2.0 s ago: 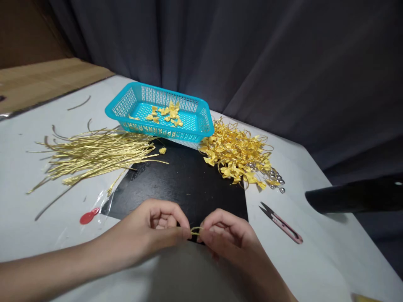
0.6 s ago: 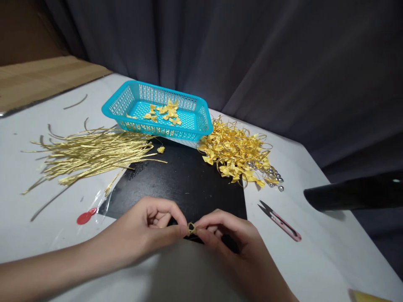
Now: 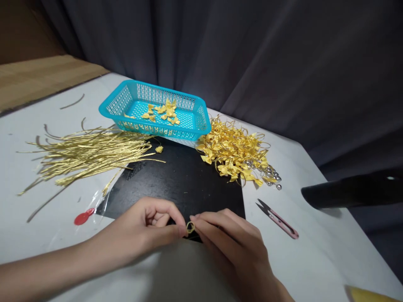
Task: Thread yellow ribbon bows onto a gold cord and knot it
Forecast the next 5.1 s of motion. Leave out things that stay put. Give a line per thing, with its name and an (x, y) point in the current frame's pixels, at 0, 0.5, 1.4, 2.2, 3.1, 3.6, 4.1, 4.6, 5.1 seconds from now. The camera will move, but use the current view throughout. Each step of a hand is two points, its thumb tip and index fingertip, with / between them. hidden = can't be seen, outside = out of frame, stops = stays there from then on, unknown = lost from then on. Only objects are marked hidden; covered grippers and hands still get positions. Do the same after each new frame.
thin gold cord: (190, 227) (190, 228) (189, 229) (190, 227) (186, 240) (191, 235) (192, 239) (190, 238) (190, 235)
left hand: (188, 227)/(183, 239) (189, 225)/(182, 241) (187, 219)/(181, 233) (189, 222)/(180, 236) (184, 236)/(179, 244) (192, 228)/(181, 243) (192, 233)/(184, 248) (190, 233)/(179, 247) (188, 237)/(185, 241)
right hand: (202, 227)/(191, 224) (199, 234)/(191, 236) (191, 240)/(190, 227) (195, 237)/(189, 243) (191, 245)/(189, 253) (190, 257)/(188, 232) (184, 243)/(196, 246) (186, 251)/(199, 244) (187, 249)/(197, 240)

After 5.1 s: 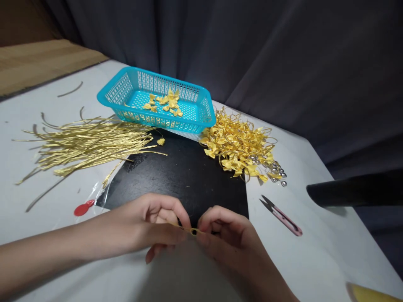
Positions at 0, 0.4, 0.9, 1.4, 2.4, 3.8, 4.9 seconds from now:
thin gold cord: (192, 231) (193, 231) (191, 228) (191, 228) (190, 230) (184, 224) (185, 227)
left hand: (191, 233)/(187, 236) (193, 226)/(184, 238) (194, 221)/(185, 237) (194, 220)/(184, 235) (193, 226)/(183, 241) (176, 229)/(176, 234) (187, 222)/(178, 239)
right hand: (189, 244)/(200, 236) (189, 244)/(200, 235) (197, 234)/(194, 229) (206, 236)/(199, 223) (206, 239)/(196, 231) (197, 228)/(188, 227) (194, 235)/(186, 230)

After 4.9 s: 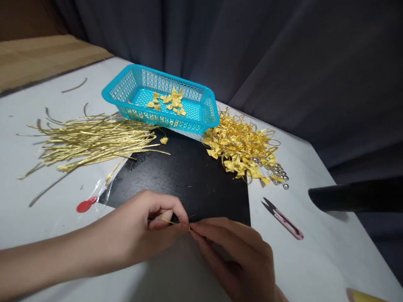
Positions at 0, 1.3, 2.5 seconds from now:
left hand: (189, 222)/(180, 239) (174, 229)/(184, 238) (184, 229)/(184, 234)
right hand: (197, 235)/(190, 230) (198, 237)/(190, 234) (201, 233)/(196, 237)

